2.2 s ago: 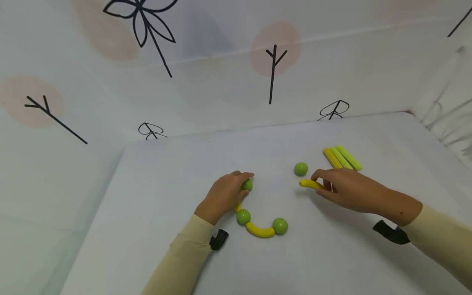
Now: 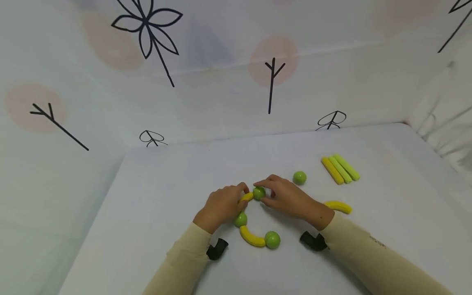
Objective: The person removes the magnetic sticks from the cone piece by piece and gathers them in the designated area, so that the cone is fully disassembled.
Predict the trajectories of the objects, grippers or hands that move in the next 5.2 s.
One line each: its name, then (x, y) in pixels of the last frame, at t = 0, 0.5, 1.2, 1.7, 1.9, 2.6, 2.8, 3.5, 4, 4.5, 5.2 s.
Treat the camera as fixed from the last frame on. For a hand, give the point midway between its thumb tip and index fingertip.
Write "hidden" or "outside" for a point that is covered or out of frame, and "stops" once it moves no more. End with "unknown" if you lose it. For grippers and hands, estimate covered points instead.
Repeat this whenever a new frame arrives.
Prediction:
green magnetic ball: (259, 193) (265, 197) (267, 192) (295, 173) (306, 165) (315, 171) stops
curved yellow magnetic stick: (246, 199) (250, 200) (250, 200) (250, 200) (250, 200) (250, 200) (250, 199) (250, 200) (248, 202) (254, 200) (266, 203)
green magnetic ball: (240, 220) (241, 218) (241, 218) (241, 218) (241, 218) (241, 218) (241, 218) (241, 218) (241, 218) (243, 211) (249, 204)
curved yellow magnetic stick: (251, 238) (246, 238) (245, 238) (244, 238) (244, 238) (244, 238) (244, 238) (244, 238) (244, 238) (244, 236) (238, 225)
green magnetic ball: (272, 240) (266, 246) (264, 246) (264, 245) (264, 245) (264, 245) (264, 245) (264, 245) (264, 245) (261, 246) (244, 241)
left hand: (254, 199) (259, 201) (260, 202) (260, 202) (260, 201) (259, 201) (259, 201) (259, 201) (255, 208) (255, 211) (262, 207)
right hand: (265, 194) (270, 200) (273, 195) (300, 178) (310, 167) (320, 173) (320, 174) (319, 174) (310, 174) (281, 199) (276, 205)

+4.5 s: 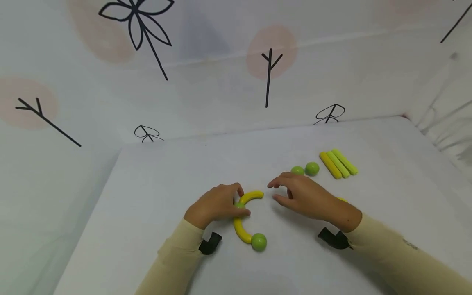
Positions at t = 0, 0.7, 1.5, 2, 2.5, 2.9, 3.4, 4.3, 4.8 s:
curved yellow magnetic stick: (251, 196) (264, 198) (265, 198) (275, 189) (306, 181) (323, 177) (330, 186) (332, 191) (331, 191)
green magnetic ball: (240, 207) (246, 200) stops
curved yellow magnetic stick: (241, 232) (236, 222) stops
green magnetic ball: (259, 242) (241, 237) stops
left hand: (252, 207) (260, 203) stops
right hand: (279, 195) (274, 201) (276, 203) (284, 193) (315, 186) (333, 183) (339, 191) (340, 194) (341, 190)

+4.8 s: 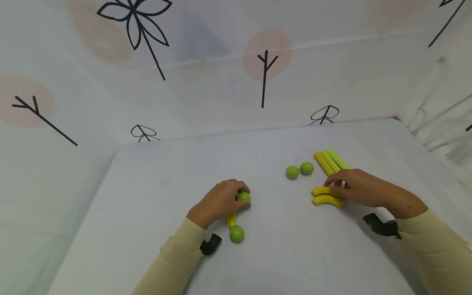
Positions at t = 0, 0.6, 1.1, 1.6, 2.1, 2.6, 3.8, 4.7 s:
green magnetic ball: (243, 197) (244, 199) (251, 201) (261, 204) (262, 205) (261, 204) (295, 155) (293, 158)
curved yellow magnetic stick: (232, 219) (232, 219) (238, 212) (244, 210) stops
left hand: (257, 201) (244, 208) (248, 214) stops
right hand: (335, 189) (303, 180) (262, 194) (263, 208) (264, 209) (264, 209) (300, 156) (300, 153)

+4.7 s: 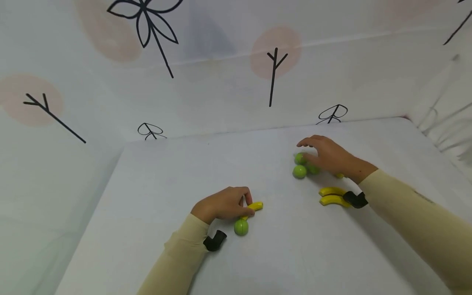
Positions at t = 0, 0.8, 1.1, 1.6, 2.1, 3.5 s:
curved yellow magnetic stick: (251, 209) (256, 208) (259, 208) (270, 207) (274, 209) (335, 208)
green magnetic ball: (241, 227) (246, 228) (249, 221) (254, 210) stops
left hand: (258, 212) (259, 217) (260, 221) (265, 214) (269, 214) (269, 219)
right hand: (308, 152) (279, 196) (278, 203) (282, 209) (283, 214) (342, 212)

